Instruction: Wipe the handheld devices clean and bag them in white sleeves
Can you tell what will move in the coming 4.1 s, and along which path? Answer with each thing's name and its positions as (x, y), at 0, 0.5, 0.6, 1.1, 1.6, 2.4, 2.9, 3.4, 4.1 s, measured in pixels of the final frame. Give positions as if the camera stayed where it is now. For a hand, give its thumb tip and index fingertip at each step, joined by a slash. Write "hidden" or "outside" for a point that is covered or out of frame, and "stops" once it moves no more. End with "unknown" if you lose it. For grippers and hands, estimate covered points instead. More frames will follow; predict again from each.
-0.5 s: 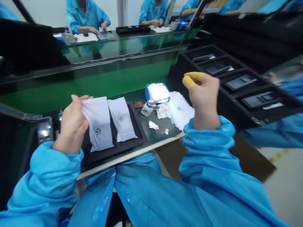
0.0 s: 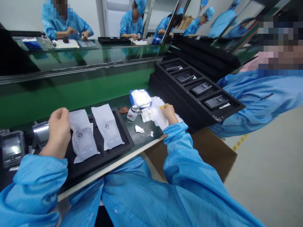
white sleeve with recycling logo: (138, 119) (106, 125) (77, 131) (23, 160) (15, 167) (36, 145) (45, 150) (53, 146) (54, 145)
black handheld device: (42, 134) (42, 134) (42, 134) (47, 130) (23, 110) outside (31, 89) (37, 98) (42, 135)
left hand: (66, 104)/(68, 109) (84, 128)/(97, 116) (62, 129)/(72, 120) outside (5, 147)/(7, 153) (21, 129)/(28, 138) (12, 131)/(36, 138) (7, 130)/(41, 137) (12, 127)/(42, 129)

